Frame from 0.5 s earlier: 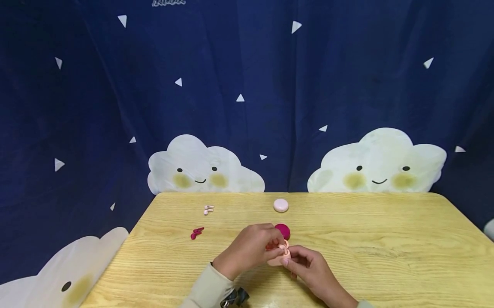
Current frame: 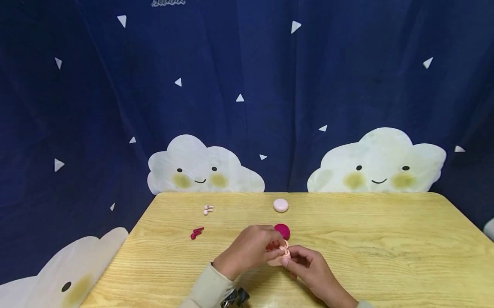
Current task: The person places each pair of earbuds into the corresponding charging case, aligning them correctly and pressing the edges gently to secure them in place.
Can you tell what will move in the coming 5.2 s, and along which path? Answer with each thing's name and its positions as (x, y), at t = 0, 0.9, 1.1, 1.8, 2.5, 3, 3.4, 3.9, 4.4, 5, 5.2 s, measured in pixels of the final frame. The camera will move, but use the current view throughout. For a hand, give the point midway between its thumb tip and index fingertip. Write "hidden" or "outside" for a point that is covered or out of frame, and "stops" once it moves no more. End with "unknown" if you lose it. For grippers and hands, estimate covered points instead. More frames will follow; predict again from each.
left hand: (286, 250) (287, 252) (287, 252) (287, 252) (287, 251) (287, 251) (284, 245) (276, 246) (272, 246) (273, 251) (273, 251)

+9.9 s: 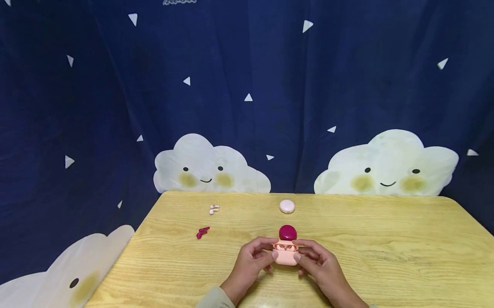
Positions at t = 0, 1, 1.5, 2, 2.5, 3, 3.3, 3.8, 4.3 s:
left hand: (280, 248) (280, 251) (280, 250) (282, 251) (282, 254) (283, 255) stops
right hand: (296, 248) (297, 249) (297, 250) (296, 251) (293, 255) stops

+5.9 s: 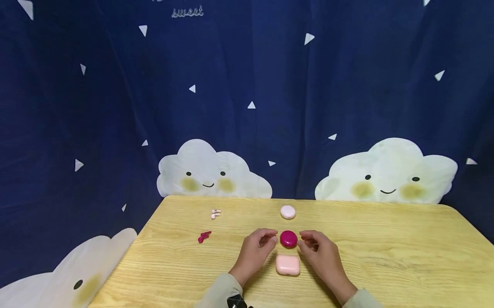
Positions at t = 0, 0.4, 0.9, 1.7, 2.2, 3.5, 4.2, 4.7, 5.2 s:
round magenta charging case: (289, 240) (289, 240) (288, 238) (286, 236) (285, 232) (286, 224) stops
left hand: (279, 235) (281, 231) (283, 232) (284, 232) (282, 228) (283, 222) stops
right hand: (301, 238) (299, 234) (297, 238) (294, 234) (294, 229) (292, 224) stops

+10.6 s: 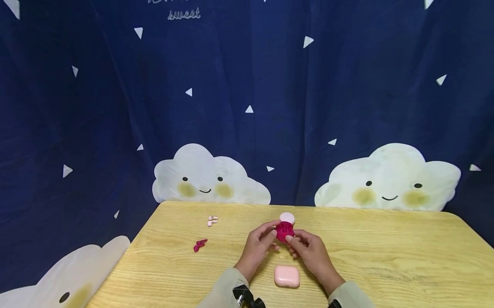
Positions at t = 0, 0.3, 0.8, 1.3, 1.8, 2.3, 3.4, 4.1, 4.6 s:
left hand: (280, 226) (271, 220) (251, 214) (223, 226) (206, 237) (197, 244) (196, 249) (196, 249) (192, 249)

